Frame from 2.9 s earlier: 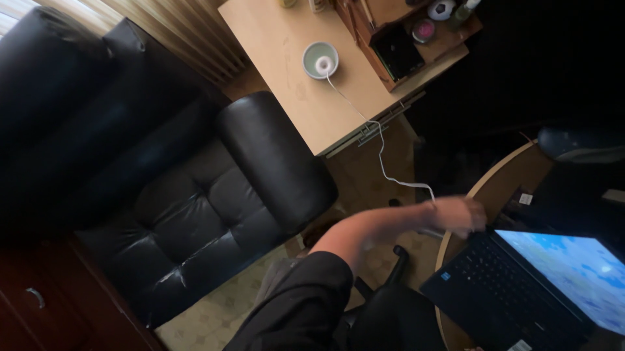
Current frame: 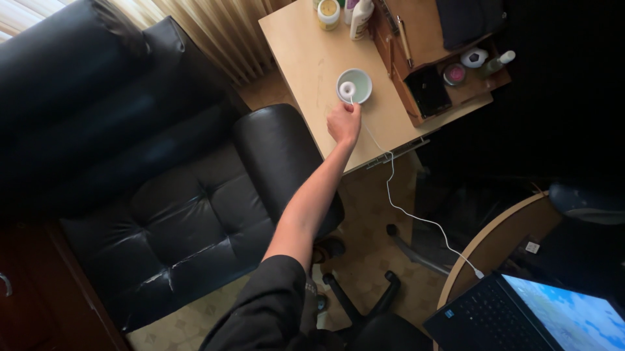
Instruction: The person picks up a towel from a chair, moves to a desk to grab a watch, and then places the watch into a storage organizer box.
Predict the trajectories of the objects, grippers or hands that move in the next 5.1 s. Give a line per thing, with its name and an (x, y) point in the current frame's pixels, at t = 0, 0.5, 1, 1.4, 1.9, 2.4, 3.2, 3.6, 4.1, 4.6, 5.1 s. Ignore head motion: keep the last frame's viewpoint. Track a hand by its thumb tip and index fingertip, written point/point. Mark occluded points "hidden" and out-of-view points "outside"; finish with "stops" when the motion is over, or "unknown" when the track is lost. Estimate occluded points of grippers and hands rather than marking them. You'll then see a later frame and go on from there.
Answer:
left hand: (355, 106)/(354, 111) (351, 143)/(343, 148) (366, 335)/(369, 338) outside outside outside outside outside outside outside outside

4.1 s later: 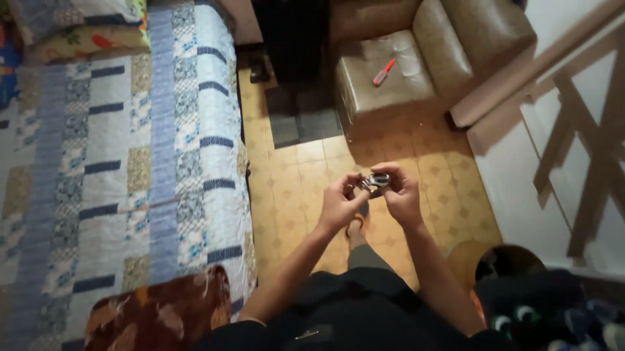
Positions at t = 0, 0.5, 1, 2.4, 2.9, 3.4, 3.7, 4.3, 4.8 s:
gold beaded cord bracelet: (359, 185) (340, 65) outside outside outside outside outside outside outside
silver watch with black dial: (378, 181) (377, 85) hidden hidden hidden outside outside outside hidden
left hand: (371, 191)/(366, 180) (345, 65)/(346, 65) outside outside outside outside outside outside outside
right hand: (380, 186)/(377, 168) (374, 91)/(367, 81) outside outside outside outside outside outside outside

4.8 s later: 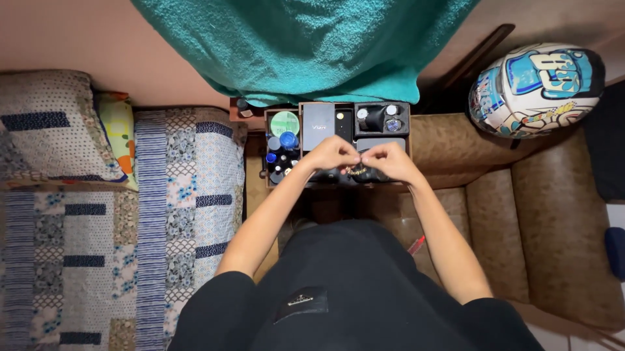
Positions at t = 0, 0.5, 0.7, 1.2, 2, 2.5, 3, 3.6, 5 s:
gold beaded cord bracelet: (356, 169) (355, 170) (357, 168) (347, 140) (346, 124) stops
silver watch with black dial: hidden hidden hidden hidden hidden hidden hidden (396, 151) (333, 201)
left hand: (359, 161)/(358, 164) (346, 163)/(342, 168) (344, 157)/(340, 162) (343, 131)/(340, 134) (344, 123)/(342, 119) (340, 114)/(340, 115) (346, 117)/(347, 119) (370, 138)/(367, 145) (337, 190)/(336, 188)
right hand: (363, 160)/(359, 158) (364, 169)/(364, 170) (366, 163)/(365, 164) (353, 136)/(353, 137) (352, 119)/(352, 121) (358, 115)/(358, 114) (394, 159)/(392, 156) (399, 150)/(405, 138) (370, 118)/(375, 97)

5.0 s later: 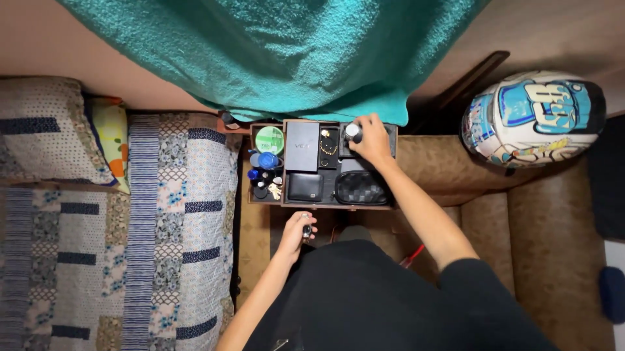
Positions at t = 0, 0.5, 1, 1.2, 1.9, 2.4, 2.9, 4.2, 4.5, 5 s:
silver watch with black dial: (307, 230) (266, 215) (95, 325) (81, 335) hidden hidden hidden hidden (114, 305) (133, 286)
black cushion with white-dial watch: (355, 133) (291, 204) (128, 284) (110, 296) (131, 291) (139, 286) (147, 273) (135, 255) (82, 272) (90, 257)
left hand: (311, 219)/(311, 216) (293, 226)/(278, 186) (129, 320)/(90, 290) (107, 331)/(73, 304) (140, 314)/(109, 289) (134, 309)/(100, 300) (152, 295)/(118, 280) (118, 275)/(123, 257) (60, 290)/(97, 269) (70, 281)/(98, 257)
right hand: (351, 146)/(356, 125) (285, 229)/(272, 185) (135, 278)/(143, 266) (116, 288)/(131, 288) (123, 291)/(141, 290) (132, 276)/(146, 280) (143, 259)/(157, 263) (136, 237)/(145, 240) (124, 270)/(124, 255) (136, 302)/(134, 278)

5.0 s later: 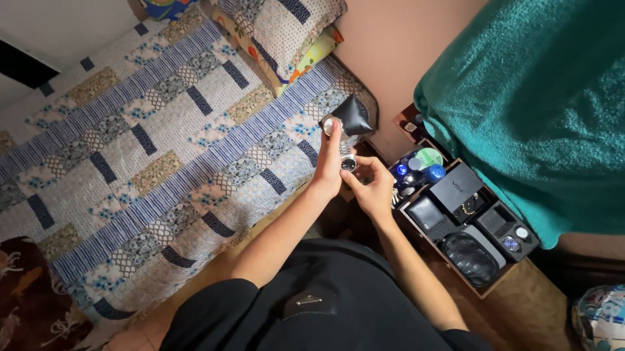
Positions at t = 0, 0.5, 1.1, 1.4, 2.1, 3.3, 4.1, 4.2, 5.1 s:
silver watch with black dial: (348, 162) (384, 158) (399, 163) (392, 166) (390, 169) (382, 169) (390, 162) (391, 169) (382, 182)
black cushion with white-dial watch: (347, 119) (347, 128) (376, 175) (370, 170) (365, 178) (349, 175) (350, 176) (351, 167) (368, 140)
left hand: (334, 121)/(336, 123) (345, 133)/(338, 122) (400, 184)/(394, 168) (397, 176)/(391, 158) (393, 175)/(379, 161) (375, 177)/(364, 162) (350, 154)/(350, 155) (348, 147)/(347, 153) (371, 137)/(367, 125)
right hand: (341, 173)/(355, 158) (385, 161)/(388, 154) (398, 181)/(380, 151) (392, 184)/(380, 161) (387, 186)/(378, 168) (372, 191)/(369, 163) (380, 180)/(376, 159) (390, 189)/(378, 165) (389, 175)/(378, 172)

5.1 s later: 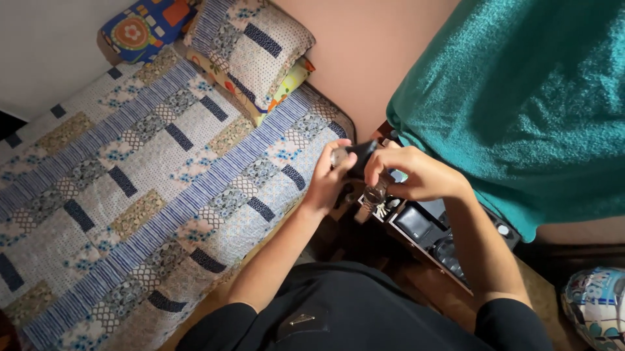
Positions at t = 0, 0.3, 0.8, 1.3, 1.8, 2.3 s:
silver watch with black dial: (374, 195) (384, 180) (414, 187) (441, 200) (435, 202) (442, 183)
black cushion with white-dial watch: (354, 158) (362, 165) (387, 168) (415, 186) (421, 194) (428, 186)
left hand: (357, 155)/(351, 144) (372, 164)/(367, 148) (398, 172)/(390, 153) (425, 186)/(426, 171) (436, 227)/(436, 181) (444, 209)/(445, 169)
right hand: (379, 188)/(369, 186) (391, 172)/(389, 172) (419, 188)/(411, 185) (448, 191)/(448, 182) (444, 196)/(447, 182) (439, 222)/(449, 180)

